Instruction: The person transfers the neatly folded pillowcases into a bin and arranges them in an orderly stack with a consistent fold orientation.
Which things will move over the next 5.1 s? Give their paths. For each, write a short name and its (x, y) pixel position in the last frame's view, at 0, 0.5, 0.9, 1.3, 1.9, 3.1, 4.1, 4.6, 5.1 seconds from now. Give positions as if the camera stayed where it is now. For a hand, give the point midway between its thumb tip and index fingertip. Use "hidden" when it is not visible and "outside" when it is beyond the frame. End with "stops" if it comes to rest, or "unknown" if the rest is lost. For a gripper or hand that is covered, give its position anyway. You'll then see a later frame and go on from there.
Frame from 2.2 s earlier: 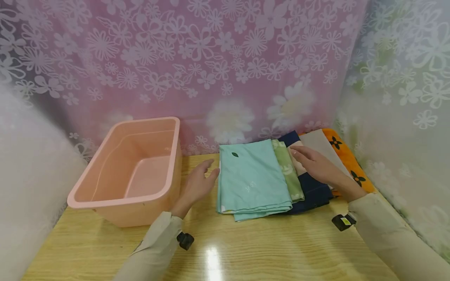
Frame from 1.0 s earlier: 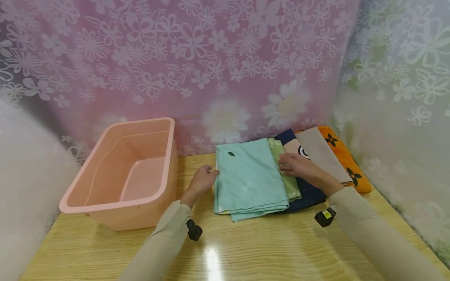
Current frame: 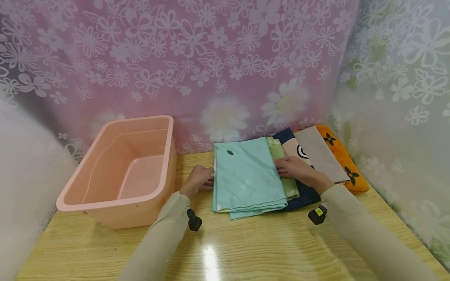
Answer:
mint folded pillowcase with leaf print: (248, 176) (249, 176) (249, 176) (248, 176) (248, 176) (249, 176) (250, 171) (252, 168) (253, 164)
left hand: (218, 172) (222, 174) (226, 173) (227, 173) (228, 172) (230, 169) (228, 163) (226, 162) (224, 156)
right hand: (279, 161) (277, 162) (276, 163) (276, 163) (275, 165) (274, 166) (275, 156) (278, 149) (279, 142)

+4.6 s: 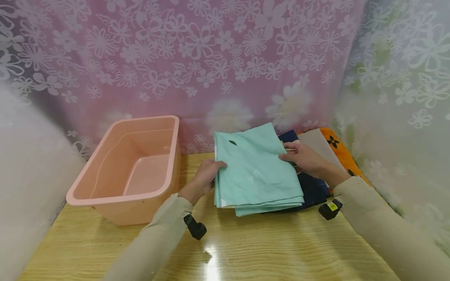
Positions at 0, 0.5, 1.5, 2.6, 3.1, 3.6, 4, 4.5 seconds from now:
mint folded pillowcase with leaf print: (256, 168) (256, 164) (232, 152) (174, 142) (155, 145) (140, 149) (138, 153) (130, 154)
left hand: (231, 162) (228, 156) (203, 140) (152, 128) (135, 130) (125, 136) (123, 139) (117, 144)
right hand: (282, 150) (283, 143) (266, 130) (213, 119) (193, 122) (179, 129) (175, 130) (168, 133)

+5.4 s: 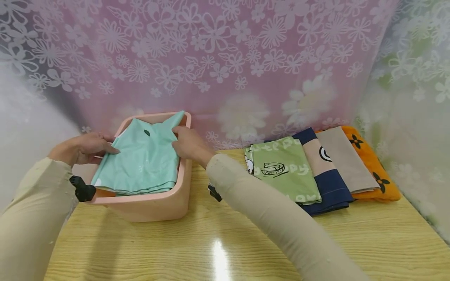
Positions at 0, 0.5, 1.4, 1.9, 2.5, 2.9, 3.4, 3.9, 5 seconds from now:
mint folded pillowcase with leaf print: (141, 157) (141, 159) (156, 171) stops
left hand: (128, 148) (129, 148) (137, 148) (152, 147) (179, 136) (209, 145) (240, 162) (251, 175) (256, 173)
right hand: (178, 134) (178, 135) (174, 141) (179, 145) (221, 141) (247, 143) (271, 153) (289, 158) (310, 154)

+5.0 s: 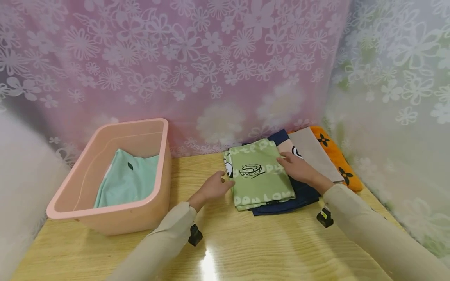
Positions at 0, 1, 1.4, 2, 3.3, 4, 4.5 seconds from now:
green folded pillowcase with cartoon print: (259, 174) (257, 171) (258, 171) (257, 171) (251, 163) (246, 161) (208, 182)
left hand: (234, 175) (240, 174) (244, 176) (242, 172) (232, 158) (230, 154) (221, 157)
right hand: (283, 155) (281, 164) (281, 164) (282, 163) (278, 151) (276, 144) (271, 142)

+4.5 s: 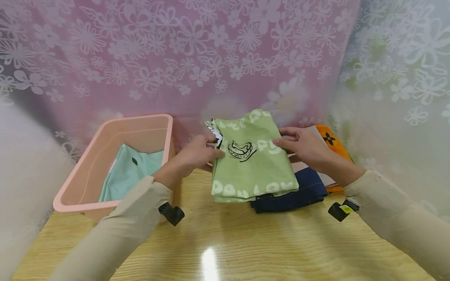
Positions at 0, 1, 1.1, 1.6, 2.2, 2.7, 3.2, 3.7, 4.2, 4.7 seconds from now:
green folded pillowcase with cartoon print: (252, 156) (215, 142) (211, 142) (192, 142) (173, 147) (162, 148) (147, 151) (132, 156) (122, 157) (120, 160)
left hand: (229, 150) (191, 130) (189, 131) (174, 134) (150, 140) (144, 139) (128, 141) (117, 146) (110, 144) (106, 154)
right hand: (278, 134) (250, 123) (246, 123) (227, 123) (207, 130) (196, 130) (180, 132) (167, 137) (155, 136) (152, 138)

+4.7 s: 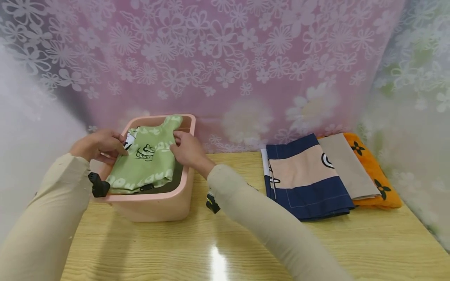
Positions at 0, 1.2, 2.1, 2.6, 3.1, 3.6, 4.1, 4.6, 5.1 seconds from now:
green folded pillowcase with cartoon print: (146, 157) (146, 158) (146, 158) (145, 159) (146, 160) (157, 171) stops
left hand: (134, 151) (135, 151) (135, 153) (136, 153) (135, 154) (141, 149) (159, 142) (194, 152) (228, 169)
right hand: (178, 137) (179, 137) (176, 140) (176, 142) (175, 146) (173, 148) (197, 148) (237, 149) (261, 160)

